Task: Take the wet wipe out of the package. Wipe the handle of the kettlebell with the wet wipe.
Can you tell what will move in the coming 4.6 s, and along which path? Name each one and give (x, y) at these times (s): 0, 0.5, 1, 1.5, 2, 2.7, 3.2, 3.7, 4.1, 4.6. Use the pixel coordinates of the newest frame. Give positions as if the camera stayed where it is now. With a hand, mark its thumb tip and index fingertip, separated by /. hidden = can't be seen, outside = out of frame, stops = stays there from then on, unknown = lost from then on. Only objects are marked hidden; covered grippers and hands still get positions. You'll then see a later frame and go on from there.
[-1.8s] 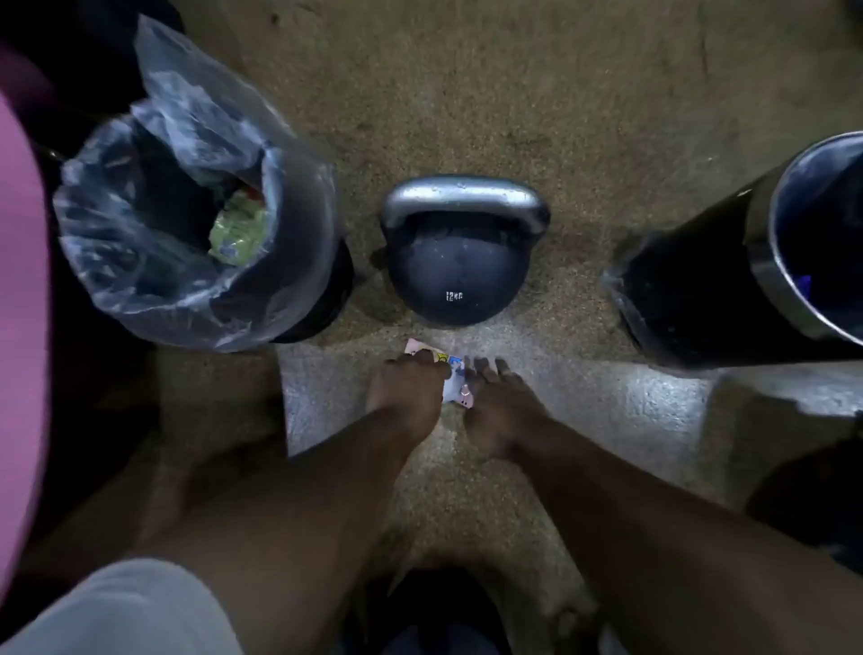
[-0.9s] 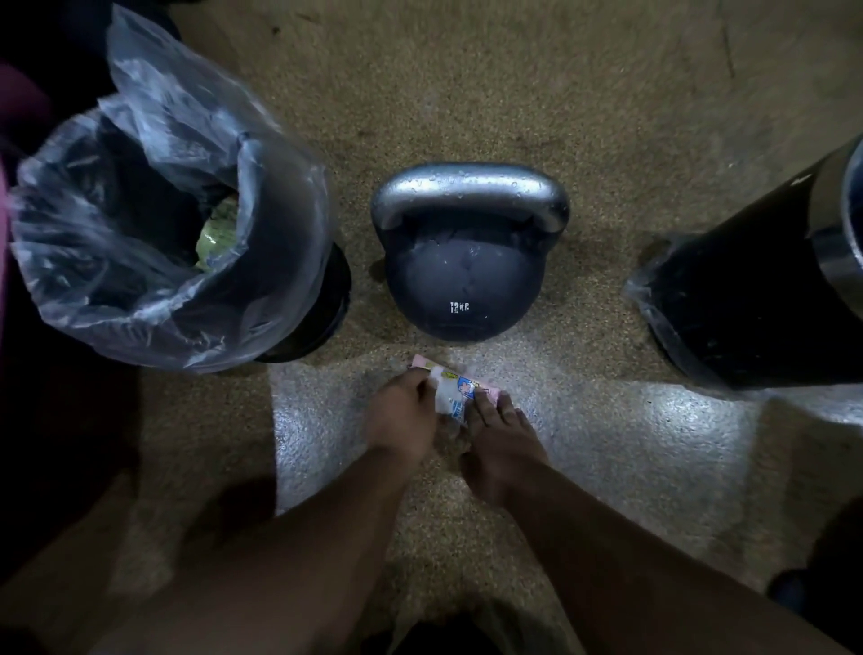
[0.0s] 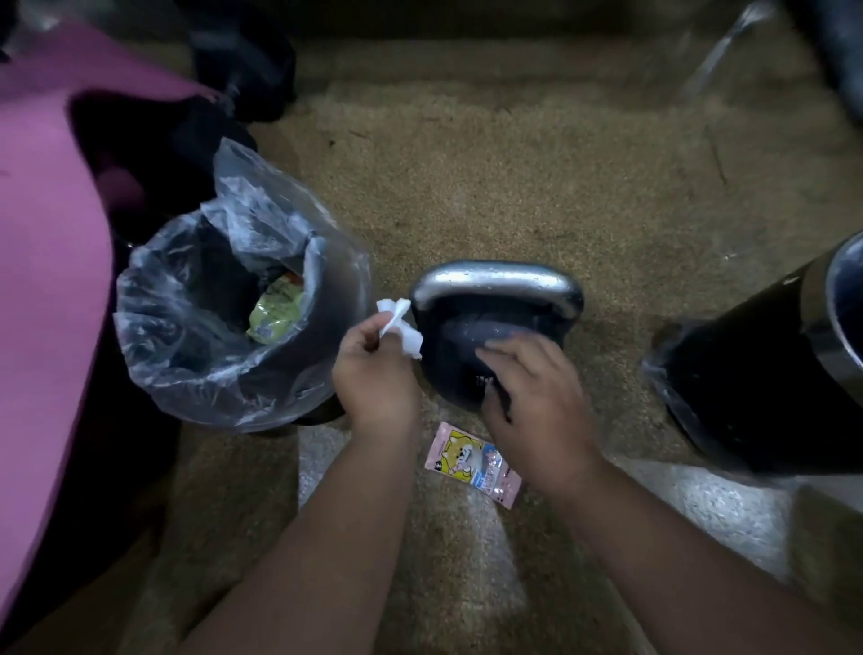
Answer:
white wet wipe: (401, 327) (408, 289) (408, 304) (409, 287) (409, 306) (412, 308) (408, 306) (408, 297) (414, 299) (406, 306)
left hand: (393, 329)/(394, 314) (398, 297)/(406, 281) (403, 306)/(405, 291) (399, 295)/(407, 277) (398, 310)/(404, 289) (405, 315)/(406, 300) (404, 308)/(406, 292) stops
right hand: (495, 382)/(485, 347) (472, 390)/(468, 326) (465, 392)/(467, 328) (462, 392)/(467, 325) (466, 390)/(467, 326) (467, 389)/(467, 326) (461, 394)/(466, 325) (457, 367)/(469, 324) (471, 373)/(472, 325) (472, 376)/(473, 325)

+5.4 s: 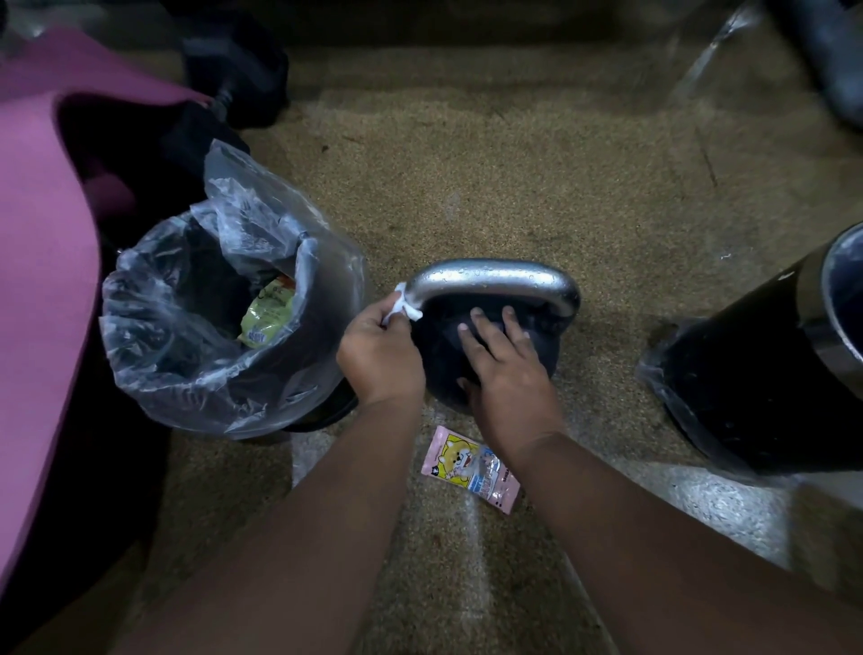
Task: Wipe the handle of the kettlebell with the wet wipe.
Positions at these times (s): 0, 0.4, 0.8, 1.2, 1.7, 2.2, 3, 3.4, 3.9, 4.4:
white wet wipe: (403, 304) (406, 304) (405, 295) (404, 303) (403, 289) (407, 286) (405, 299) (404, 284) (402, 295) (404, 304)

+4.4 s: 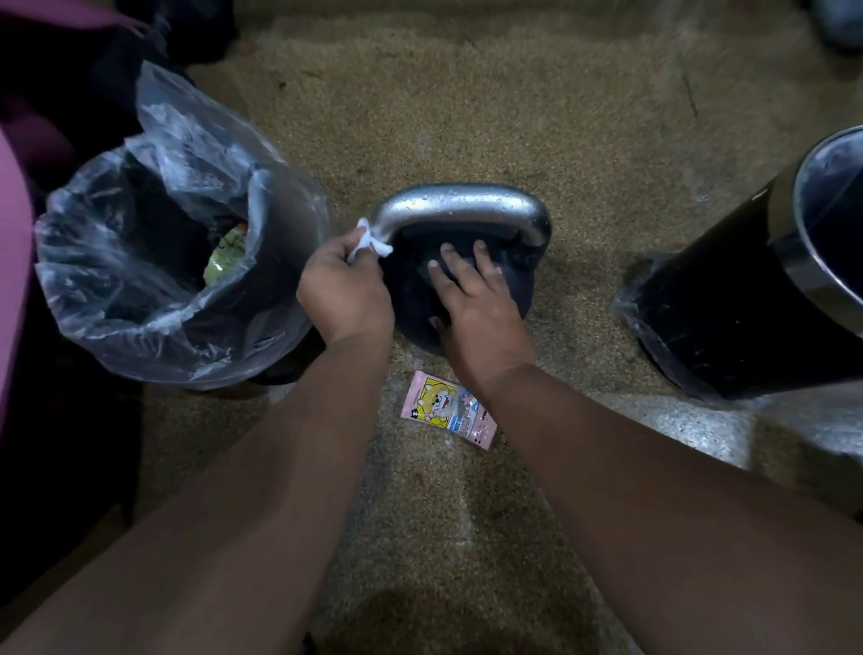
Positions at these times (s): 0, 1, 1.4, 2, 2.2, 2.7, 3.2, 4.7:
white wet wipe: (369, 240) (375, 222) (369, 221) (368, 224) (374, 219) (371, 227) (372, 225) (375, 217)
left hand: (364, 239)/(365, 226) (364, 228)/(368, 209) (363, 223)/(364, 208) (360, 229)/(360, 213) (367, 223)/(367, 207) (367, 232)/(368, 214) (362, 232)/(365, 212) (365, 228)/(371, 207)

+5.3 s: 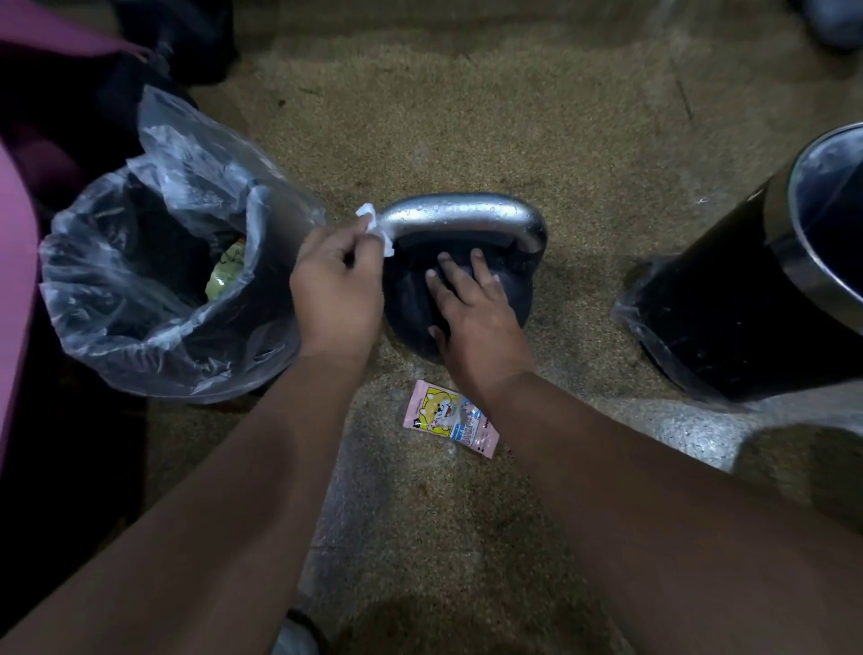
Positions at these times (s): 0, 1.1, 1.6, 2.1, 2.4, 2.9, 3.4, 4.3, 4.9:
white wet wipe: (375, 228) (379, 220) (375, 224) (381, 227) (379, 222) (387, 214) (388, 218) (396, 210) (396, 212)
left hand: (366, 235)/(371, 222) (370, 222)/(372, 206) (369, 219)/(372, 209) (377, 232)/(371, 211) (371, 225)/(370, 209) (379, 211)/(380, 200) (381, 219)/(385, 207) (383, 211)/(389, 199) (389, 222)/(394, 206)

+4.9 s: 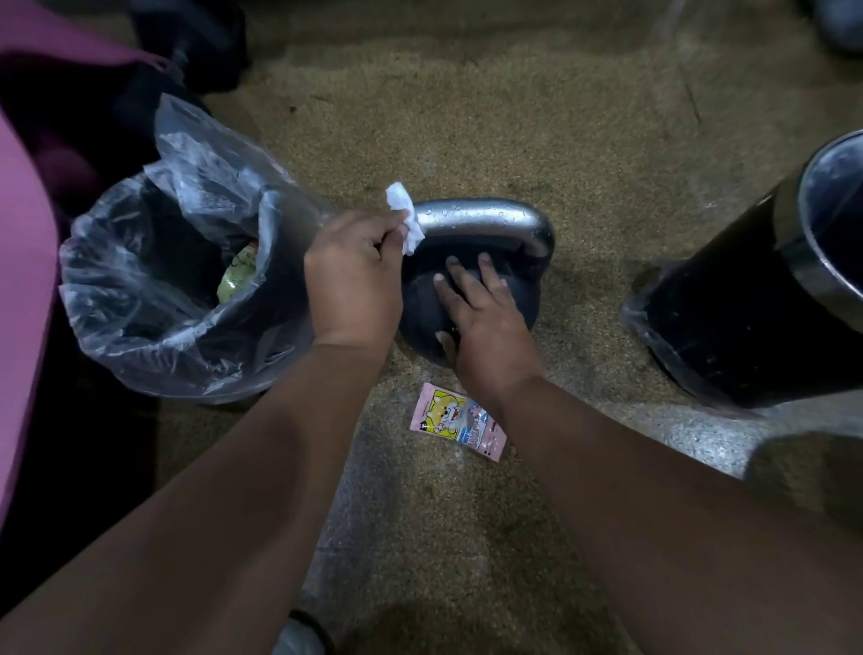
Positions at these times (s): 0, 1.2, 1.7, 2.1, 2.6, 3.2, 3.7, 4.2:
white wet wipe: (406, 217) (404, 217) (410, 212) (418, 210) (415, 214) (419, 211) stops
left hand: (399, 227)/(404, 212) (394, 225)/(402, 214) (398, 210)/(405, 203) (406, 209)/(413, 204) (406, 217)/(412, 210) (409, 212)/(414, 205) (406, 194)/(418, 191) (411, 195)/(422, 187)

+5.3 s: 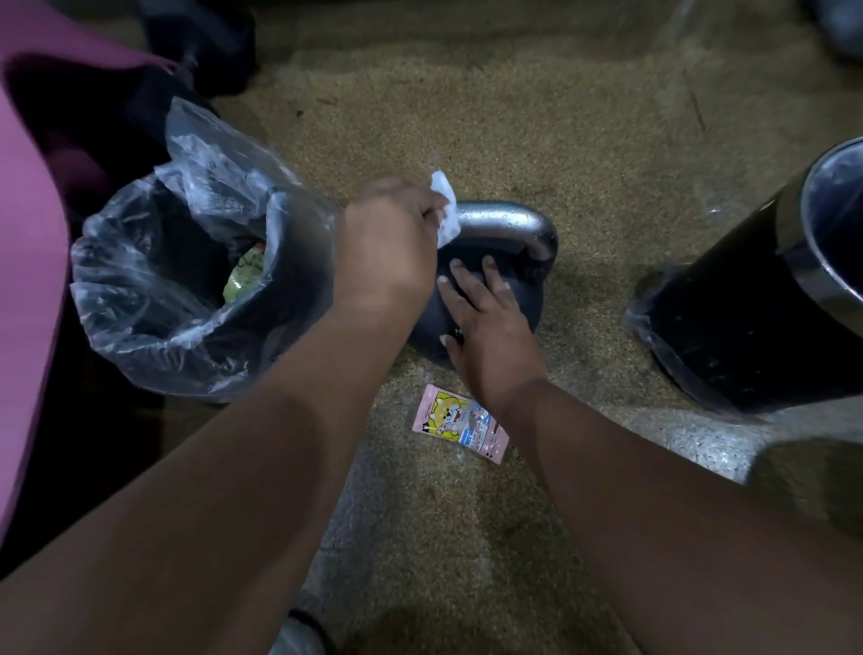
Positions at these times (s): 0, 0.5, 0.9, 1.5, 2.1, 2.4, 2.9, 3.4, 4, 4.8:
white wet wipe: (445, 208) (445, 208) (446, 210) (446, 206) (451, 208) (453, 206) (425, 228) (505, 228) (466, 207) (460, 218)
left hand: (430, 203)/(443, 199) (428, 216)/(440, 209) (430, 210)/(443, 204) (426, 194)/(438, 195) (427, 194)/(447, 197) (423, 200)/(440, 198) (420, 217)/(426, 215) (461, 265)/(474, 261) (473, 324)/(472, 284) (473, 326)/(469, 284)
right hand: (450, 336)/(450, 278) (450, 336)/(450, 279) (449, 339)/(450, 280) (448, 336)/(449, 278) (447, 335)/(450, 275) (445, 333)/(448, 275) (459, 288)/(467, 250) (507, 222)/(520, 210) (474, 224)/(466, 225) (464, 206)/(460, 219)

